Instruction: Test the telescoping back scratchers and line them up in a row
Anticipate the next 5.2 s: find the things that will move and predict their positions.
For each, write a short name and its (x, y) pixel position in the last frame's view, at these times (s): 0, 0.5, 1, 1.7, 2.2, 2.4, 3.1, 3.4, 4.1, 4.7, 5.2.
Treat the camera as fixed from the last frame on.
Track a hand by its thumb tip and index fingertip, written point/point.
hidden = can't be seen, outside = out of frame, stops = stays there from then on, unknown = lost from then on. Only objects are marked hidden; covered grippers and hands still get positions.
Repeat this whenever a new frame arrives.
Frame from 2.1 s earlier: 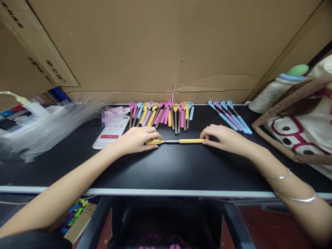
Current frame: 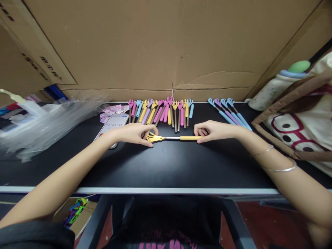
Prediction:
left hand: (153, 146)/(155, 137) (154, 145)/(154, 136) (153, 139)/(153, 131) (159, 138)/(158, 132) (165, 135)/(166, 133) (167, 137)/(167, 136) (169, 140)/(167, 139) stops
right hand: (197, 143)/(199, 139) (196, 143)/(199, 139) (194, 139)/(196, 138) (183, 138)/(186, 138) (179, 135)/(180, 133) (177, 138)/(180, 136) (178, 141)/(181, 140) (178, 142)/(181, 141) (181, 143)/(181, 142) (181, 143)/(182, 143) (179, 140)/(181, 142)

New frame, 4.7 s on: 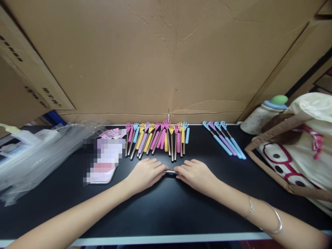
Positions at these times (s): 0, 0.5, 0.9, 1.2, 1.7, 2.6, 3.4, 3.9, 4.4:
yellow telescoping back scratcher: (172, 172) (170, 170) (171, 171) (171, 170) (171, 169) (171, 152) (169, 145) (170, 150) (166, 156)
left hand: (164, 171)/(166, 170) (162, 171)/(164, 169) (163, 171)/(164, 168) (163, 170)/(161, 168) (163, 170)/(159, 169) (139, 150)/(130, 150) (87, 143)/(78, 148) (90, 150)/(94, 146) (58, 154)/(59, 148)
right hand: (176, 173)/(178, 172) (175, 171)/(177, 171) (175, 171)/(178, 171) (175, 170)/(180, 171) (176, 169)/(180, 170) (200, 151)/(203, 150) (244, 147)/(246, 143) (241, 157)/(241, 153) (273, 160)/(272, 153)

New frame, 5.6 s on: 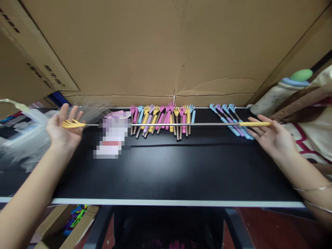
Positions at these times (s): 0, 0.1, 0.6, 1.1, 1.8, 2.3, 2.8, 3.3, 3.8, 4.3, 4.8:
yellow telescoping back scratcher: (168, 124) (169, 125) (172, 127) (171, 126) (180, 126) (179, 128) (178, 129) (186, 129) (189, 132) (184, 132) (182, 136)
left hand: (59, 114)/(70, 104) (57, 114)/(70, 104) (68, 116)/(67, 105) (68, 115)/(71, 103) (70, 111)/(99, 105) (79, 116)/(109, 108) (83, 115)/(112, 108) (132, 123)/(136, 101) (143, 138)/(148, 120) (140, 138)/(145, 129) (151, 140)/(152, 135)
right hand: (270, 121)/(259, 117) (273, 121)/(259, 117) (273, 125)/(268, 116) (271, 122)/(266, 114) (267, 119)/(262, 114) (260, 118)/(251, 115) (256, 124)/(245, 114) (234, 132)/(232, 114) (232, 133)/(225, 125) (226, 134)/(222, 131) (211, 138)/(211, 137)

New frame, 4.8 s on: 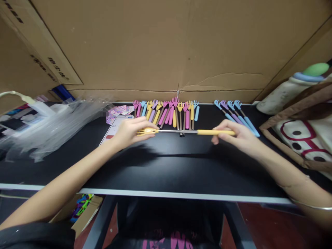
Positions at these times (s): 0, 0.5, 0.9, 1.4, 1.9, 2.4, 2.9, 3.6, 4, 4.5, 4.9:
yellow telescoping back scratcher: (186, 131) (183, 131) (186, 130) (175, 117) (183, 121) (188, 135) (183, 127) (180, 121) (182, 119) (187, 134) (184, 126)
left hand: (155, 134)/(155, 130) (165, 133)/(163, 129) (162, 124)/(157, 125) (87, 114)/(91, 118) (115, 117)/(113, 118) (171, 133)/(168, 135) (142, 125)/(137, 127) (101, 118)/(99, 118) (130, 116)/(128, 117) (176, 133)/(170, 135) (131, 120)/(125, 124)
right hand: (216, 133)/(215, 132) (199, 134)/(196, 130) (193, 130)/(194, 129) (257, 123)/(259, 122) (240, 126)/(241, 126) (190, 135)/(190, 136) (216, 130)/(221, 131) (259, 128)/(257, 127) (226, 123)/(226, 123) (186, 135)/(188, 136) (228, 128)/(232, 128)

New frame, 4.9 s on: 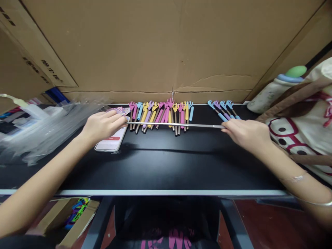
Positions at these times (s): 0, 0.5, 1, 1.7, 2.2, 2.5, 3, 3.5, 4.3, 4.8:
yellow telescoping back scratcher: (179, 125) (178, 119) (174, 124) (176, 115) (170, 118) (170, 118) (172, 117) (178, 122) (178, 117) (174, 122)
left hand: (127, 121)/(122, 124) (98, 118)/(95, 119) (81, 117)/(75, 113) (88, 108)/(84, 101) (78, 109)/(76, 101) (68, 106)/(70, 99) (67, 101)/(91, 97) (89, 111)/(114, 103) (120, 110)/(116, 96) (116, 115)/(115, 109)
right hand: (221, 126)/(225, 127) (254, 126)/(254, 125) (273, 133)/(269, 127) (267, 111)/(265, 113) (264, 115)/(254, 112) (269, 111)/(255, 109) (254, 113)/(249, 108) (250, 120)/(239, 109) (243, 118)/(238, 118) (239, 122)/(236, 124)

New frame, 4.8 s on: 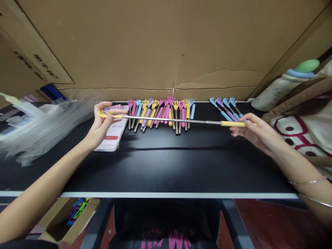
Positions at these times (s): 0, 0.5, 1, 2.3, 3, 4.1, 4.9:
yellow telescoping back scratcher: (174, 120) (182, 129) (183, 135) (187, 141) (182, 124) (169, 123) (184, 141)
left hand: (112, 113)/(111, 107) (138, 130)/(139, 118) (154, 137)/(157, 127) (172, 145)/(167, 146) (111, 122)/(105, 124) (83, 118)/(82, 120) (170, 141)/(165, 143)
right hand: (244, 121)/(241, 122) (226, 129)/(220, 130) (208, 136)/(202, 137) (177, 144)/(182, 147) (228, 128)/(230, 126) (238, 128)/(244, 128) (192, 143)/(196, 144)

